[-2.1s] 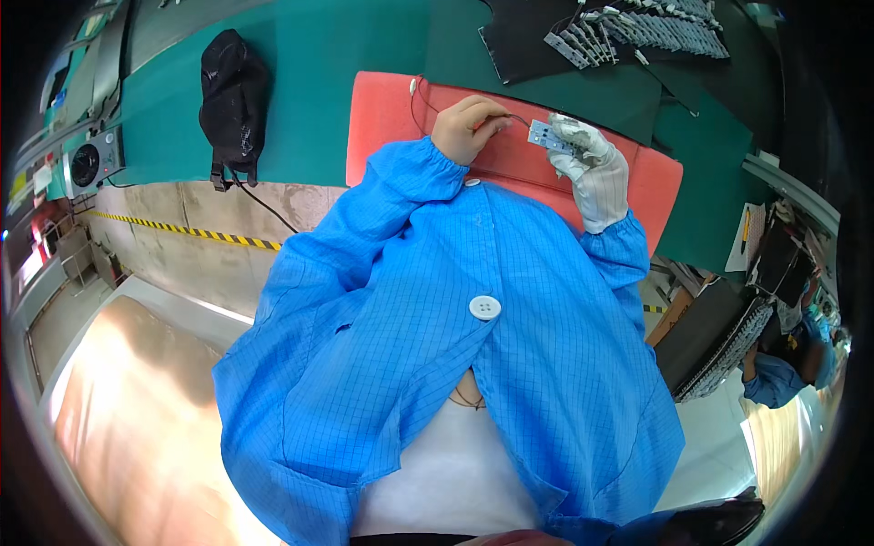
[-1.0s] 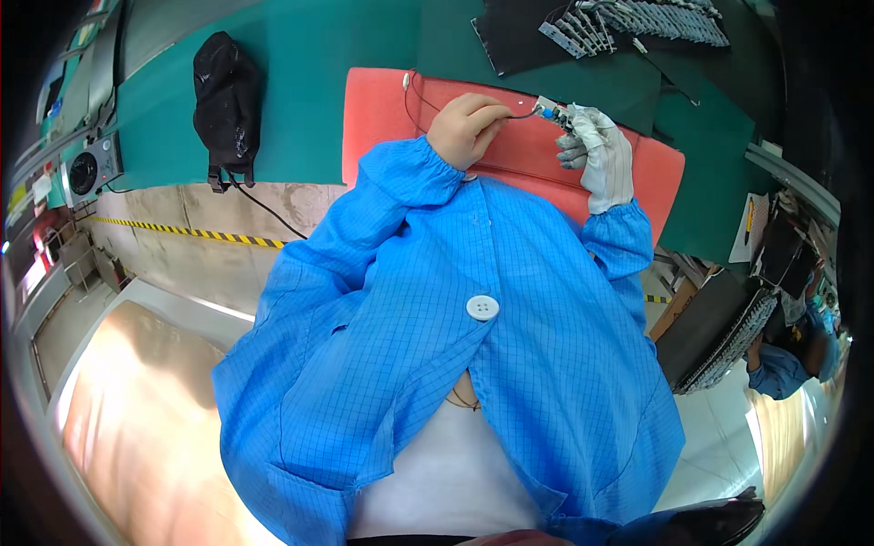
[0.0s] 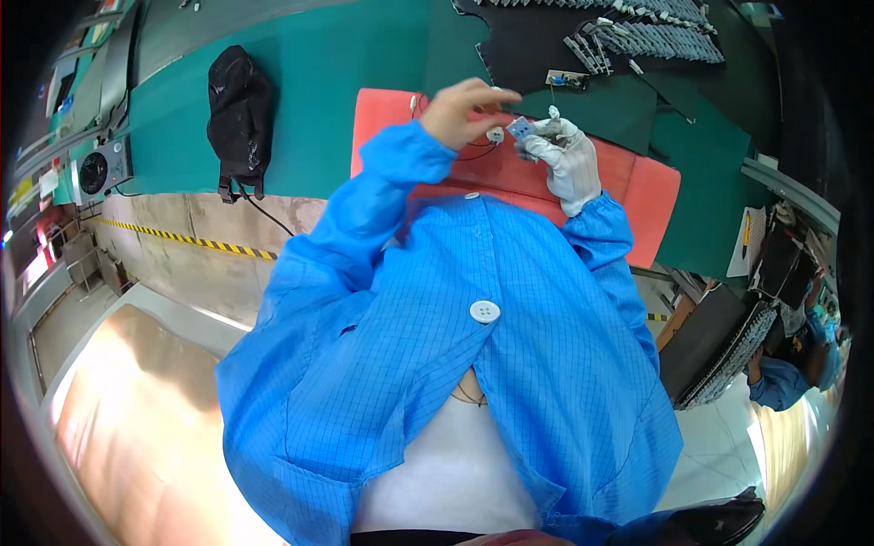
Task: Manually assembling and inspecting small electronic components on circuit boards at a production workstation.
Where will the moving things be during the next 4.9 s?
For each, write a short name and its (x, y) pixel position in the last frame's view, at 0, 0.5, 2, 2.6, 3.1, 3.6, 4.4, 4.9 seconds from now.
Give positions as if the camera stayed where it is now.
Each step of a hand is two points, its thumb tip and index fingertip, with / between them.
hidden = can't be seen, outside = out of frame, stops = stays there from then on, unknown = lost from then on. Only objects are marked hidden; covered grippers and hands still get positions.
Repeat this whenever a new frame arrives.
small LED circuit board with wire lead: (530, 134) (556, 134) (551, 142) (530, 115) (530, 117) (535, 118) stops
left hand: (500, 121)/(514, 100) (506, 137)/(507, 127) (502, 150)/(508, 139) (495, 143)/(496, 133) unknown
right hand: (527, 146)/(529, 134) (573, 148)/(560, 124) (579, 139)/(568, 143) (554, 109)/(546, 113) (554, 113)/(548, 114) (559, 111)/(552, 113) (560, 108)/(554, 114) (565, 117)/(563, 114)

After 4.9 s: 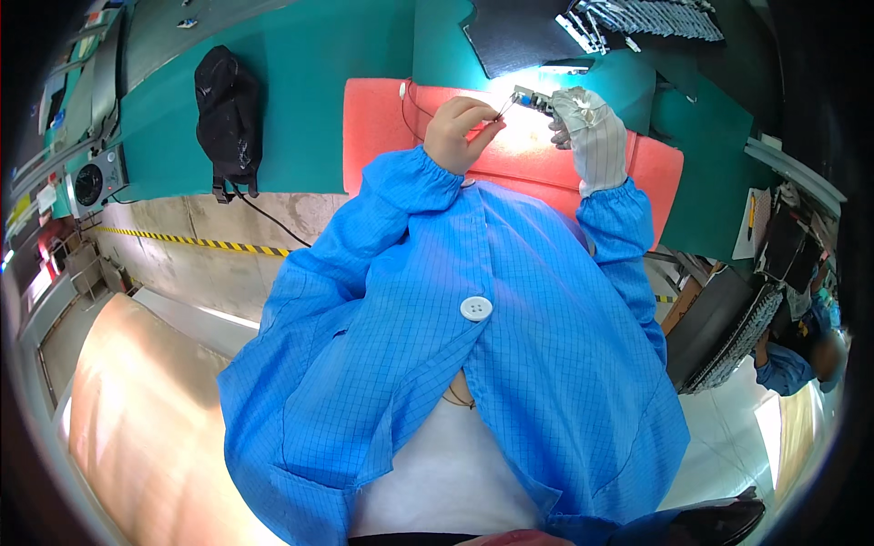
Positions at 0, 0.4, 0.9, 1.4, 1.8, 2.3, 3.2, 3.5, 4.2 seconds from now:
small LED circuit board with wire lead: (565, 68) (555, 75) (595, 129) (591, 147) (590, 141) (602, 140) stops
small LED circuit board with wire lead: (534, 100) (506, 114) outside outside outside outside outside outside hidden
left hand: (499, 126)/(496, 115) (484, 104)/(486, 97) (392, 124)/(385, 98) (404, 139)/(406, 118) (403, 135)/(403, 116) (412, 129)/(395, 99) (404, 100)/(386, 65) (406, 108)/(402, 69) (410, 109)/(406, 76)
right hand: (561, 98)/(559, 95) (564, 82)/(574, 60) (588, 131)/(597, 130) (589, 145)/(599, 140) (591, 140)/(597, 136) (601, 140)/(608, 137) stops

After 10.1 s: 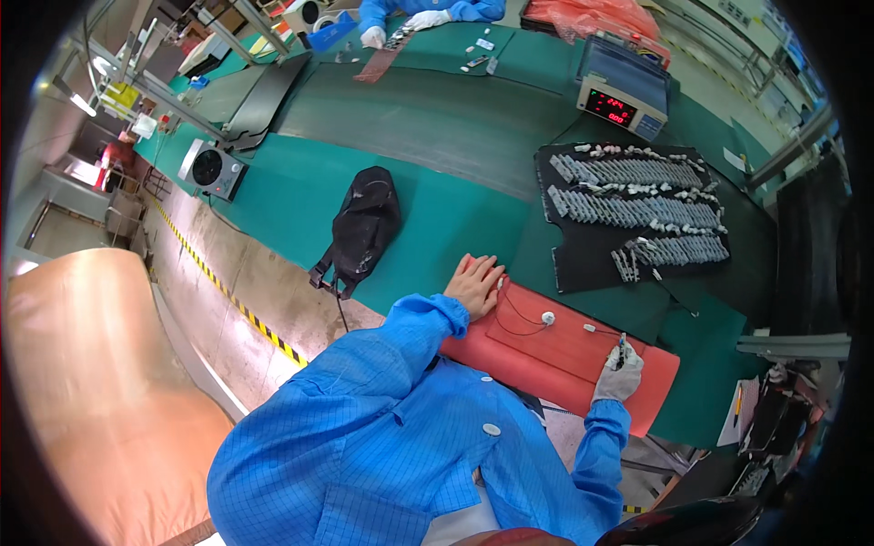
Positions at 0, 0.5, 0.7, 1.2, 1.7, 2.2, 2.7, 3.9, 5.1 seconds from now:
left hand: (494, 290)/(502, 266) (491, 289)/(499, 265) (489, 286)/(497, 264) (487, 283)/(492, 258) (446, 354)/(455, 325) (453, 350)/(463, 335) (465, 372)/(462, 330) (473, 310)/(460, 333) (477, 316)/(464, 324)

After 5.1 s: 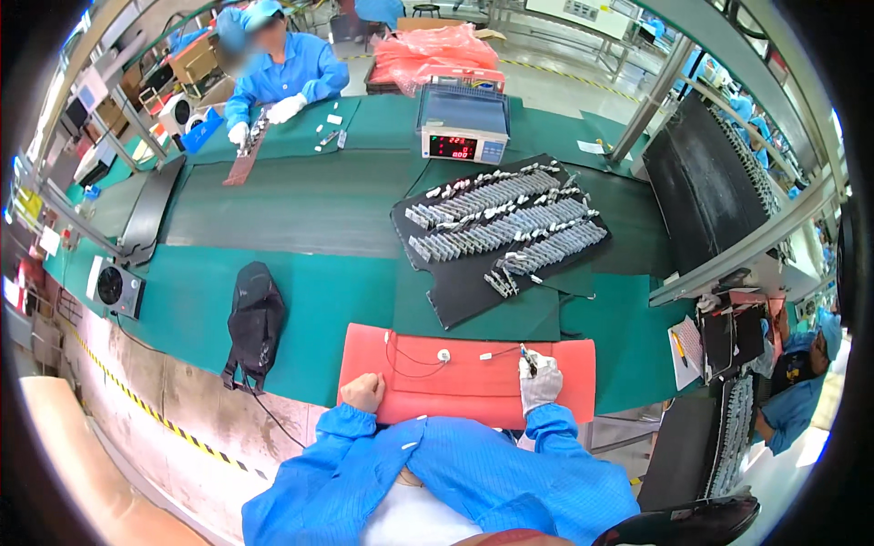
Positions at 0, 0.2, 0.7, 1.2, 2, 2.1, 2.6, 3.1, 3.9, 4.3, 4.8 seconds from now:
small LED circuit board with wire lead: (529, 359) (528, 360) (447, 345) (474, 337) (475, 341) (475, 342) (480, 358) (483, 345) stops
left hand: (382, 377)/(374, 388) (380, 380)/(374, 388) (428, 363)/(433, 362) (438, 349)/(449, 349) (445, 353)/(447, 347) (445, 351)/(449, 345) (442, 356)/(449, 349) stops
right hand: (523, 361)/(530, 354) (524, 360)/(531, 353) (448, 351)/(449, 336) (482, 343)/(472, 342) (490, 349)/(477, 344) (485, 351)/(476, 345) (483, 369)/(491, 346) (499, 350)/(492, 351) stops

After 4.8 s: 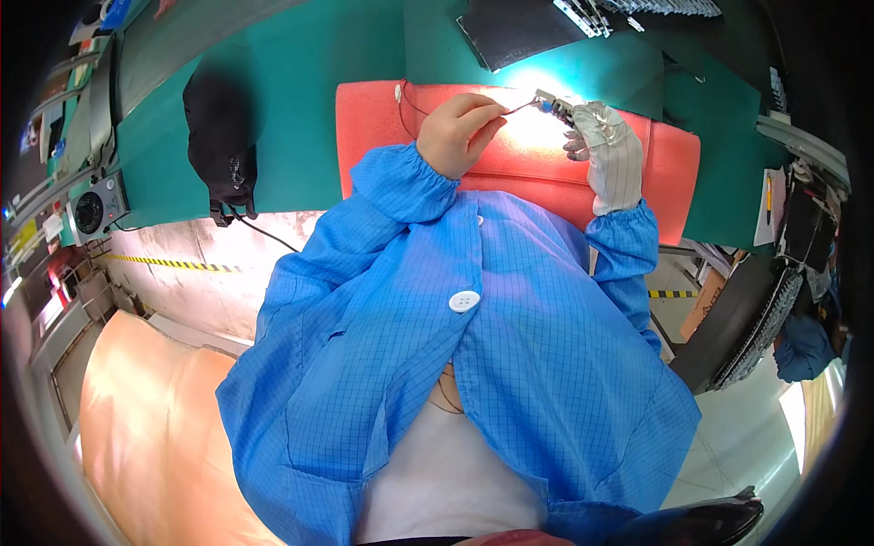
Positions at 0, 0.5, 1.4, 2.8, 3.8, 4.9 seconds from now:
small LED circuit board with wire lead: (556, 108) (537, 113) hidden hidden hidden hidden
bunch of small LED circuit boards: (583, 15) (583, 15) (561, 100) (567, 141) (573, 133) (568, 107)
left hand: (501, 123)/(505, 109) (495, 95)/(494, 83) (506, 96)/(522, 94) (497, 124)/(503, 112) (500, 123)/(502, 110) (516, 115)/(516, 104)
right hand: (581, 113)/(574, 109) (573, 49)/(598, 28) (595, 91)/(556, 82) (573, 143)/(569, 130) (590, 104)/(568, 132) (590, 112)/(571, 87)

